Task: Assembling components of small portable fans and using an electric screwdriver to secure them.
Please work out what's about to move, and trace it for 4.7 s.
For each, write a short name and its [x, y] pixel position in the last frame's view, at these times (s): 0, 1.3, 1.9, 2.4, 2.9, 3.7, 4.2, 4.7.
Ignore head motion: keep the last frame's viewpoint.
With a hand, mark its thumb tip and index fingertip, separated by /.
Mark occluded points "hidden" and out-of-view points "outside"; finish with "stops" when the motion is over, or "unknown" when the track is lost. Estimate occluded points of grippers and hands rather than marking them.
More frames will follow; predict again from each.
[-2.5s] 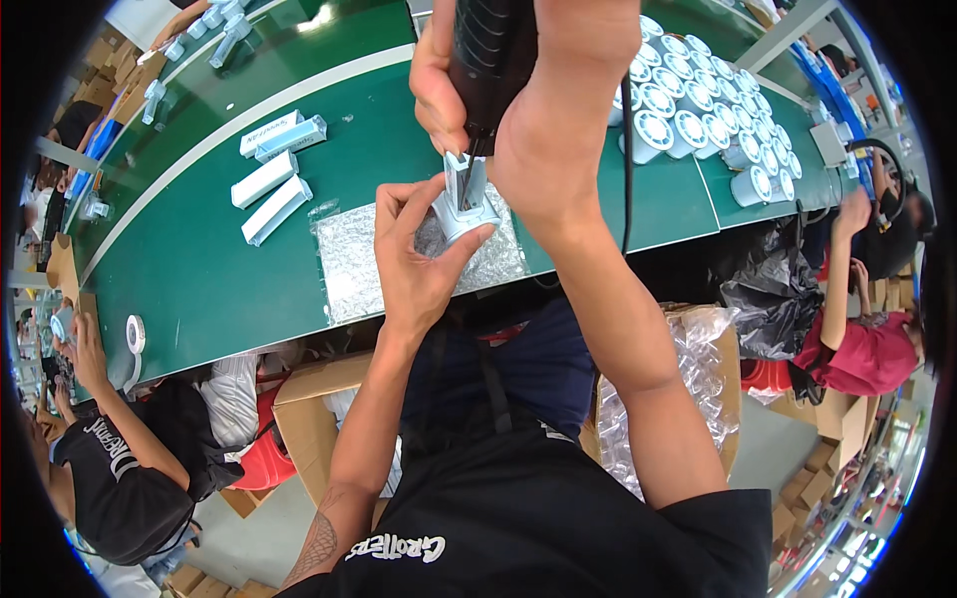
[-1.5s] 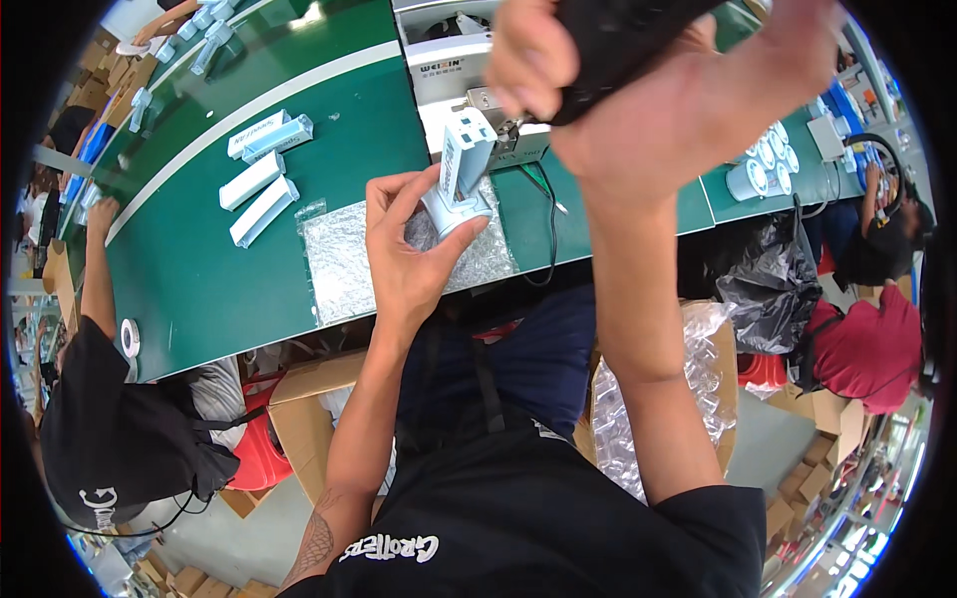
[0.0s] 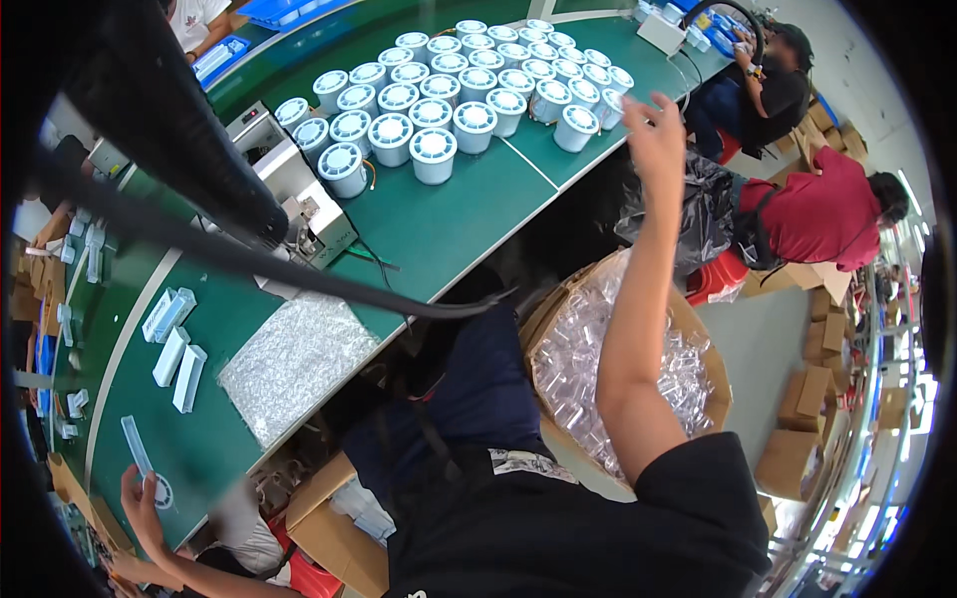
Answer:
light blue fan handle: [188, 378] [214, 336] [269, 333] [281, 342] [296, 283] [334, 282] [340, 279] [325, 274]
round light blue fan head: [576, 129] [306, 345] [327, 312] [313, 293] [312, 325] [316, 312] stops
left hand: [163, 475]/[152, 467] [246, 336]/[252, 317] [266, 337]/[266, 328] [288, 337]/[275, 329] [275, 304]/[272, 279] [358, 315]/[307, 265] [358, 318]/[313, 272] [358, 322]/[314, 271]
right hand: [621, 125]/[643, 112] [327, 376]/[292, 313] [320, 284]/[312, 277] [319, 313]/[303, 307] [309, 303]/[287, 261] [336, 295]/[310, 258] [347, 297]/[320, 260] [327, 305]/[322, 261]

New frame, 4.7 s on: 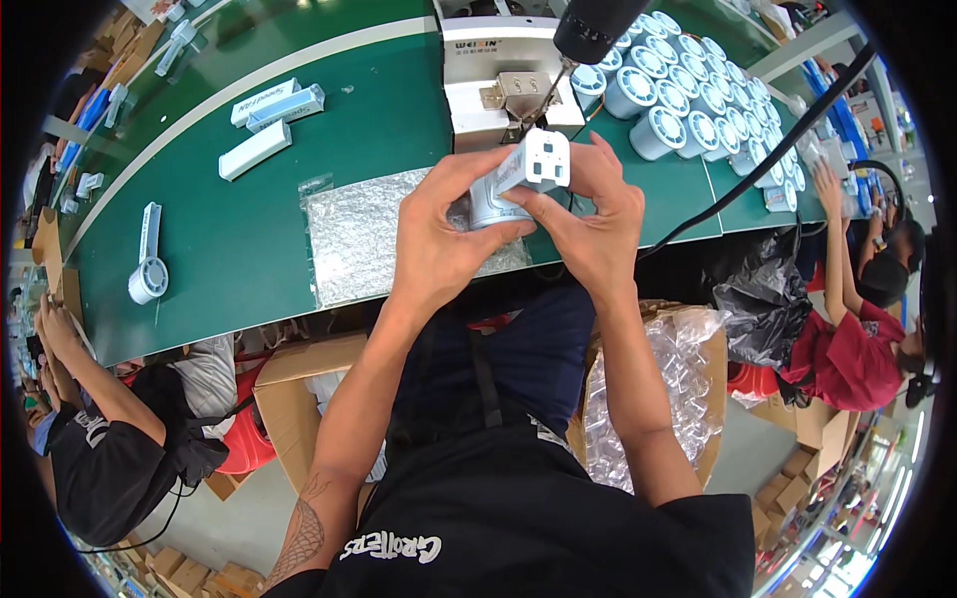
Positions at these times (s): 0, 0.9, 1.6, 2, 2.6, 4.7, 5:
black electric screwdriver: [598, 25] [746, 74] outside [769, 54] [678, 50] [706, 53] [707, 58]
light blue fan handle: [531, 167] [487, 158] [476, 149] [499, 141] [502, 140] [478, 134] [484, 137]
left hand: [523, 233]/[513, 155] [523, 217]/[489, 170] [513, 213]/[482, 164] [521, 211]/[480, 154] [520, 210]/[478, 152] [512, 203]/[464, 152] [514, 203]/[466, 150]
right hand: [509, 198]/[534, 153] [776, 42]/[738, 28] unknown

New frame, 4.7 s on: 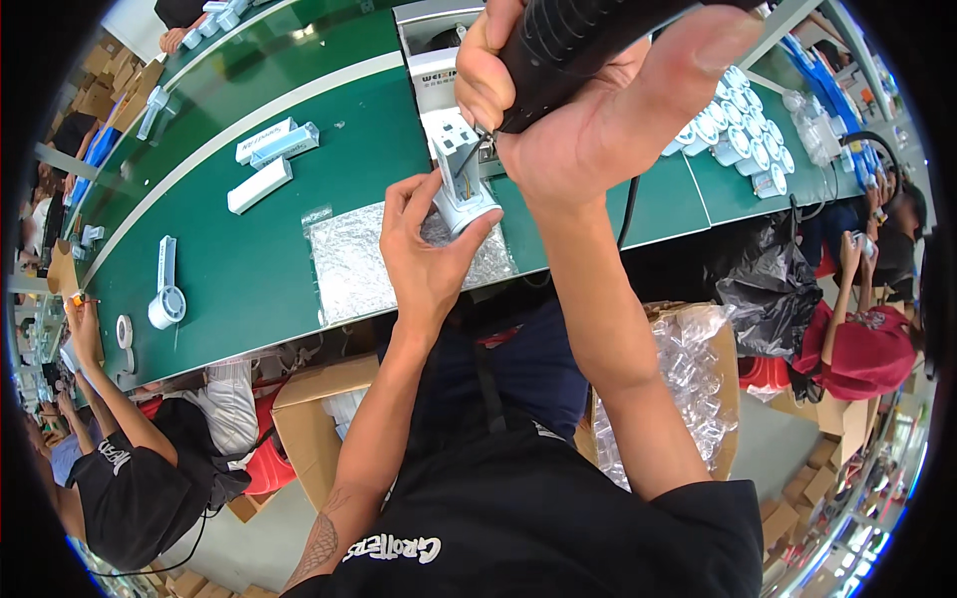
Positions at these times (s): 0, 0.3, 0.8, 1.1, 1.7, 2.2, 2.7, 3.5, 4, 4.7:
black electric screwdriver: [576, 52] [594, 54] [591, 56] [716, 51] outside outside [531, 34] [515, 52] outside [583, 11]
right hand: [811, 142]/[516, 15] [776, 217]/[559, 43] [739, 123]/[526, 39] [878, 164]/[642, 31] unknown

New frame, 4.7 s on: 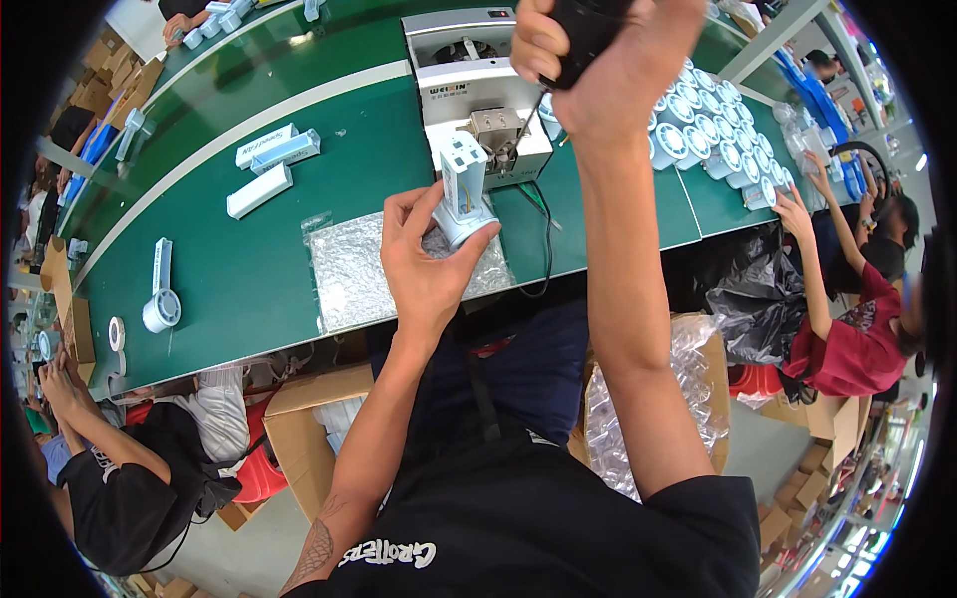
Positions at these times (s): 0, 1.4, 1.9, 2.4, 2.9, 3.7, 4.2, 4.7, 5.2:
black electric screwdriver: [588, 33] [528, 58] [669, 20] outside [531, 37] stops
light blue fan handle: [464, 170] [463, 188] [269, 208] [197, 236] stops
light blue fan handle: [259, 191] [259, 191] [259, 191] [252, 197] [352, 216] [525, 257] [412, 173] [408, 183] [352, 180]
round light blue fan head: [467, 221] [466, 231] [302, 266] [192, 289] stops
round light blue fan head: [758, 194] [758, 194] [758, 194] [758, 194] [758, 194] [544, 288] [476, 241] [483, 240] [433, 225]
left hand: [486, 229]/[448, 185] [498, 232]/[453, 187] [309, 252]/[287, 224] [264, 211]/[241, 185] [339, 231]/[321, 217] [511, 317]/[482, 285] [414, 166]/[426, 171] [367, 160]/[401, 163] [327, 169]/[359, 146]
right hand: outside/[552, 1] [621, 33]/[468, 42] [642, 67]/[603, 67] [478, 16]/[513, 0] [615, 285]/[631, 205] [502, 300]/[559, 241] [462, 227]/[461, 218] [456, 216]/[450, 197] [411, 240]/[408, 235]

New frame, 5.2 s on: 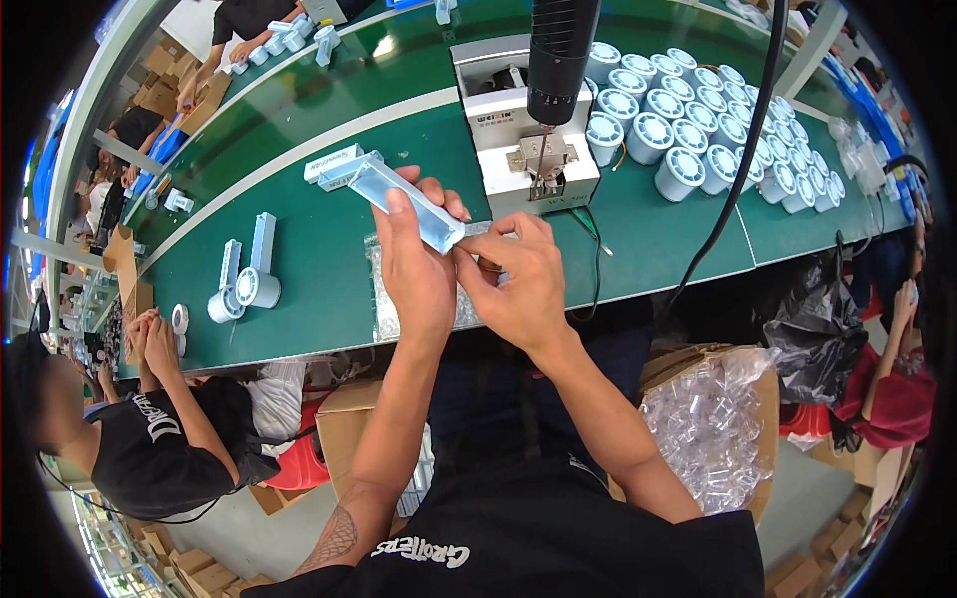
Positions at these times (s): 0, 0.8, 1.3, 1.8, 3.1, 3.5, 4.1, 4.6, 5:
light blue fan handle: [404, 203] [498, 218] [525, 230] [534, 239] [444, 139] stops
light blue fan handle: [344, 175] [344, 175] [344, 175] [344, 175] hidden [393, 162] [426, 187] [451, 207] [477, 220]
round light blue fan head: [486, 247] [495, 263] [495, 264] [502, 270] [434, 195] stops
round light blue fan head: hidden hidden hidden hidden [829, 268] [555, 326] [496, 267] [499, 274] [497, 280]
left hand: [383, 192]/[415, 171] [521, 263]/[496, 202] [513, 282]/[490, 217] [527, 286]/[502, 222] [296, 210]/[288, 205] [386, 200]/[402, 181] [452, 199]/[442, 190] [488, 237]/[456, 231] [501, 270]/[481, 266]
right hand: [464, 260]/[461, 255] [490, 243]/[498, 188] [517, 251]/[503, 198] [522, 255]/[510, 210] [806, 238]/[829, 243] [573, 357]/[567, 269] [490, 291]/[474, 236] [500, 294]/[517, 233] [489, 251]/[487, 201]

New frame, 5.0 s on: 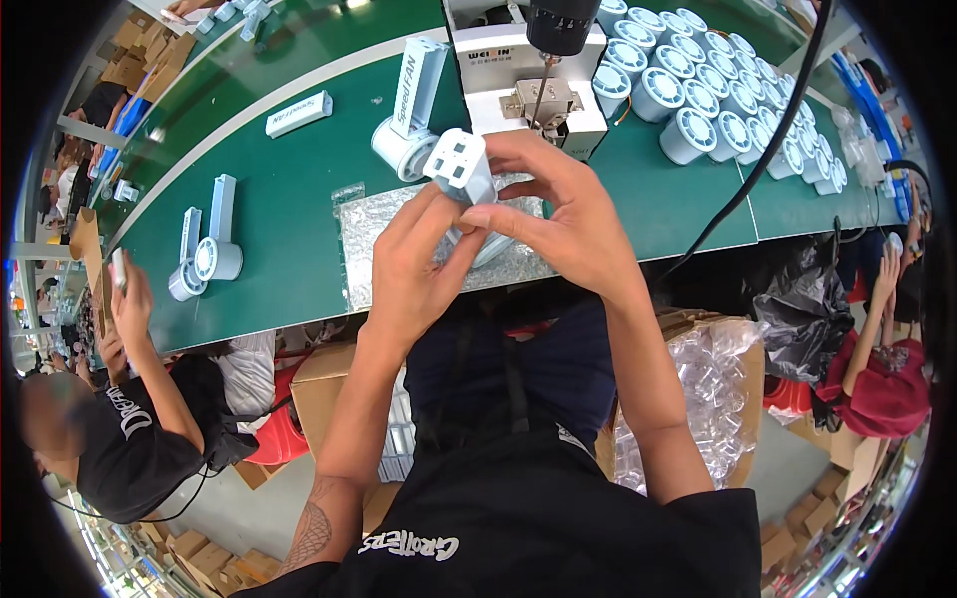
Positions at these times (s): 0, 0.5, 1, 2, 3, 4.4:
light blue fan handle: [462, 172] [519, 175] [510, 229] [500, 189] [335, 133] [335, 133]
light blue fan handle: [299, 114] [299, 114] [299, 114] [299, 114] [291, 112] [418, 194]
round light blue fan head: [481, 239] [469, 229] [461, 236] [463, 240] [291, 186] [291, 186]
round light blue fan head: hidden hidden hidden hidden [698, 325] [505, 228]
left hand: [489, 230]/[467, 225] [489, 252]/[451, 175] [485, 260]/[466, 188] [480, 255]/[450, 185] [312, 120]/[296, 104] [446, 209]/[430, 159]
right hand: [479, 209]/[477, 151] [508, 203]/[504, 155] [502, 239]/[490, 186] [502, 258]/[502, 161] [687, 361]/[736, 253] [489, 186]/[484, 171]

